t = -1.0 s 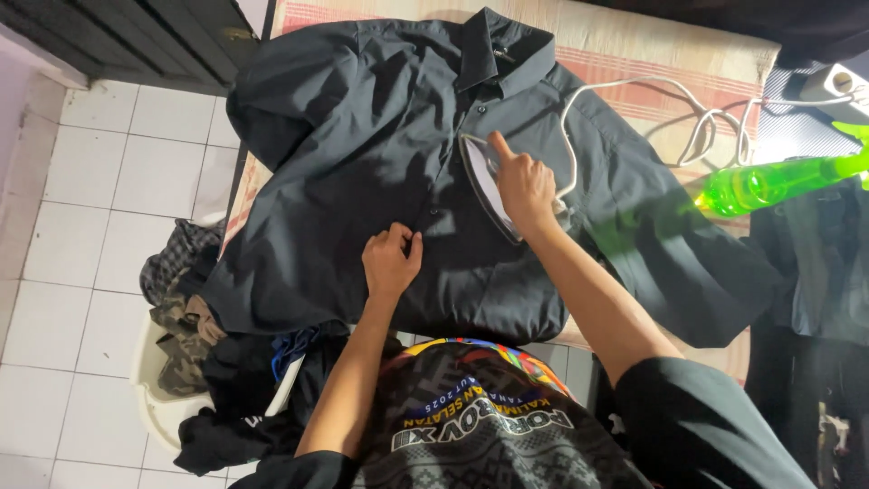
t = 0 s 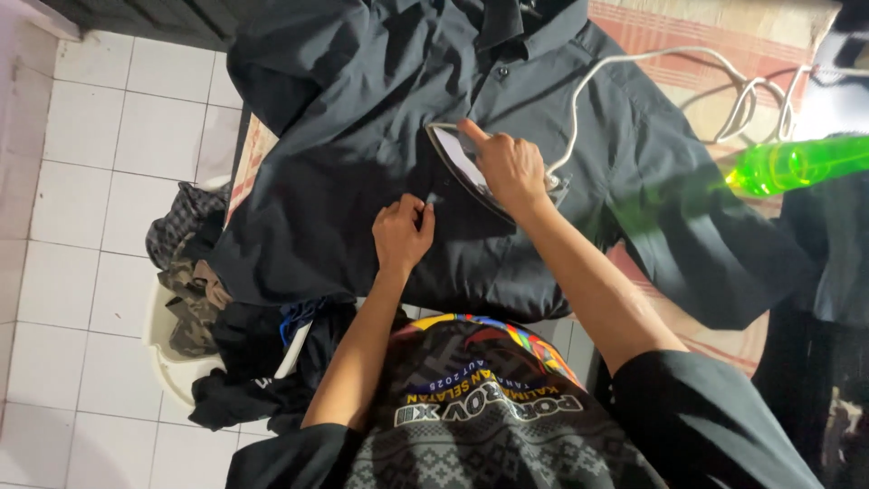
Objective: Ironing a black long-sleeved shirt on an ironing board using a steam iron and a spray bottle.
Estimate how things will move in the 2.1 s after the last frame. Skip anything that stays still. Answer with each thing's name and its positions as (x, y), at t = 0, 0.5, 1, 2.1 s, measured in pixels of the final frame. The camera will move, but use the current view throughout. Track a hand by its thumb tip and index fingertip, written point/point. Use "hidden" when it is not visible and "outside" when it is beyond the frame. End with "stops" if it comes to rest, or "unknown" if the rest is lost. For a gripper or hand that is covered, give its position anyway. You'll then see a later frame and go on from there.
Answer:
steam iron: (481, 171) (497, 200) (500, 213) (539, 179)
right hand: (481, 158)/(461, 122) (501, 195)/(483, 156) (502, 210)/(486, 170) (563, 171)/(554, 128)

